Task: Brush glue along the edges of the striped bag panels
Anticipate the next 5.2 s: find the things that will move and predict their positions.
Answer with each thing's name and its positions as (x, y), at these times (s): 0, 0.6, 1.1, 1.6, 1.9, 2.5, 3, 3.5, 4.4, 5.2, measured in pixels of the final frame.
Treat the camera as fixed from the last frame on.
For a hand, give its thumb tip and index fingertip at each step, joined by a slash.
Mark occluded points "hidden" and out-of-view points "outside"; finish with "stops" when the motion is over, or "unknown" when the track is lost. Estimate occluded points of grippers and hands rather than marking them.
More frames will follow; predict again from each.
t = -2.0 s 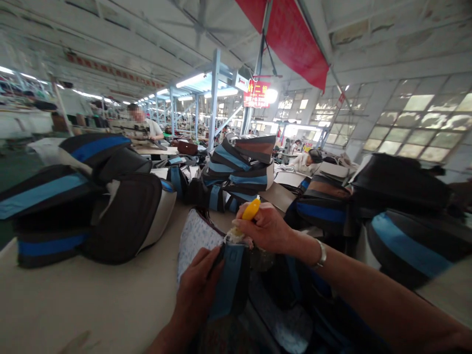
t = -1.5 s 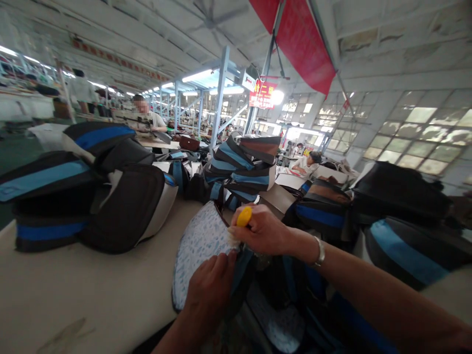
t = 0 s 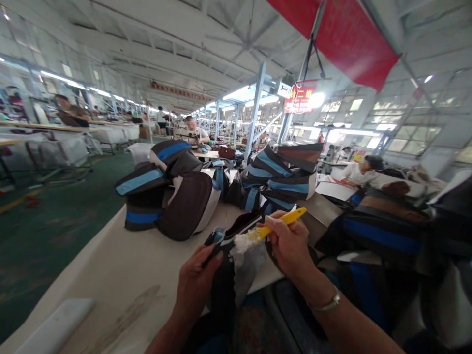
yellow-handled glue brush: (268, 229) (253, 215) (294, 229) (300, 248) (316, 246) (267, 250) (304, 230) (277, 252) (272, 242) (244, 238)
light-blue striped bag with patterned lining: (235, 264) (234, 263) (192, 272) (196, 266) (213, 273) (213, 272) (224, 271) (221, 270) (240, 271) (218, 285)
left hand: (222, 255)/(225, 247) (221, 255)/(222, 247) (150, 245)/(142, 240) (249, 258)/(239, 253) (246, 279)/(246, 272) (233, 282)/(232, 270) (247, 285)/(252, 274) (255, 288)/(258, 282) (215, 257)/(223, 249) (201, 275)/(203, 263)
right hand: (265, 218)/(268, 225) (245, 211)/(245, 219) (296, 218)/(302, 231) (302, 237)/(306, 247) (308, 236)/(309, 242) (265, 244)/(266, 249) (286, 233)/(288, 242) (266, 257)/(271, 261) (282, 230)/(283, 240) (245, 228)/(247, 236)

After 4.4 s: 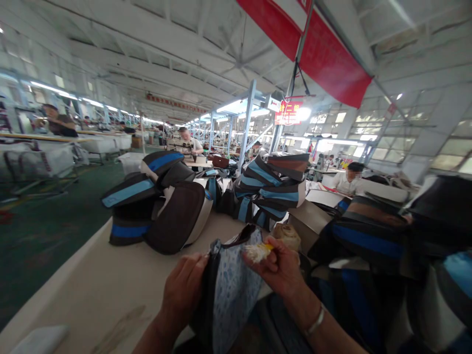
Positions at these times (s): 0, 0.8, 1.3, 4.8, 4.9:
yellow-handled glue brush: (261, 251) (232, 248) (220, 252) hidden (365, 300)
light-blue striped bag with patterned lining: (229, 283) (206, 300) (206, 304) hidden hidden
dark brown bag with royal-blue stripe: (179, 216) (179, 216) (179, 216) (217, 289) (219, 284)
left hand: (203, 269)/(212, 261) (188, 290)/(192, 277) (197, 287)/(200, 291) (237, 319)/(225, 290) (250, 333)/(231, 293)
right hand: (270, 239)/(272, 249) (234, 237)/(236, 246) (214, 243)/(215, 251) unknown

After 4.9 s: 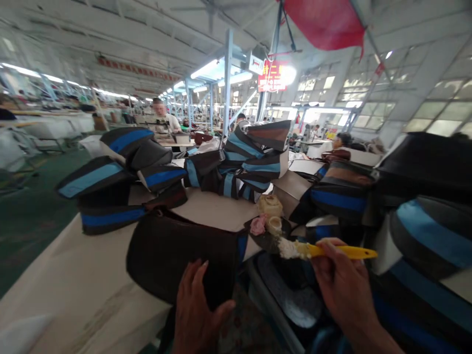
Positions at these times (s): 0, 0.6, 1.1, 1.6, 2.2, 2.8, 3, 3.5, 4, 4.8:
yellow-handled glue brush: (326, 252) (282, 217) (282, 220) (289, 222) (206, 220) (202, 223) (192, 219) (196, 219) (201, 210) (215, 221)
dark brown bag with royal-blue stripe: (184, 261) (180, 240) (186, 242) (182, 236) (167, 248) (163, 249) (161, 247) (160, 245) (160, 247) (131, 261)
left hand: (230, 291)/(210, 263) (242, 260)/(249, 244) (240, 263)/(244, 268) (185, 285)/(181, 282) (191, 247)/(195, 237) (187, 246)/(193, 239) (186, 245)/(192, 239) (193, 256)/(199, 242) (194, 257)/(198, 244) (146, 280)/(126, 270)
right hand: (324, 244)/(318, 247) (278, 216)/(278, 217) (279, 220)/(278, 220) (283, 215)/(285, 221) (199, 224)/(198, 225) (194, 229)/(196, 230) (183, 227)/(184, 228) (192, 223)/(197, 225) (188, 223)/(199, 226) (206, 220)/(211, 221)

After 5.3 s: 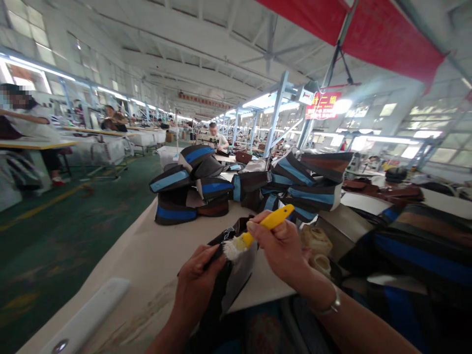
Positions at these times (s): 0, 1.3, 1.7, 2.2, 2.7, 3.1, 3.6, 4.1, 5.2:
yellow-handled glue brush: (260, 229) (325, 246) (316, 246) (289, 232) (281, 254) (274, 255) (283, 239) (261, 252) (331, 256)
dark brown bag with royal-blue stripe: (225, 265) (224, 246) (224, 245) (228, 252) (228, 251) (228, 254) (227, 261) (228, 261) hidden
left hand: (225, 256)/(228, 253) (237, 264)/(224, 247) (249, 256)/(246, 246) (242, 269)/(240, 258) (238, 266)/(236, 255) (240, 265)/(240, 255) (241, 273)/(247, 262) (248, 281)/(254, 270) unknown
right hand: (251, 221)/(251, 230) (326, 237)/(327, 245) (310, 238)/(314, 244) (281, 225)/(283, 233) (276, 246)/(275, 249) (272, 252)/(271, 256) (268, 239)/(269, 242) (256, 252)/(264, 256) (327, 254)/(329, 257)

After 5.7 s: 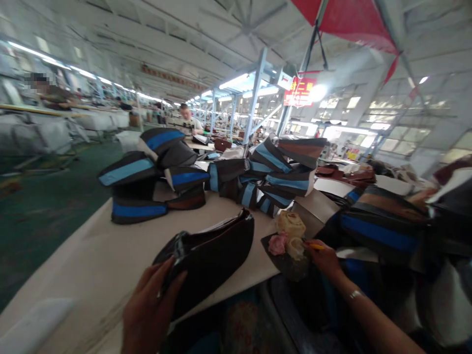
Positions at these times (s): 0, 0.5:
yellow-handled glue brush: (313, 246) (280, 229)
left hand: (181, 274)/(173, 255) (194, 248)/(194, 235)
right hand: (305, 248)/(302, 249) (271, 232)/(269, 226)

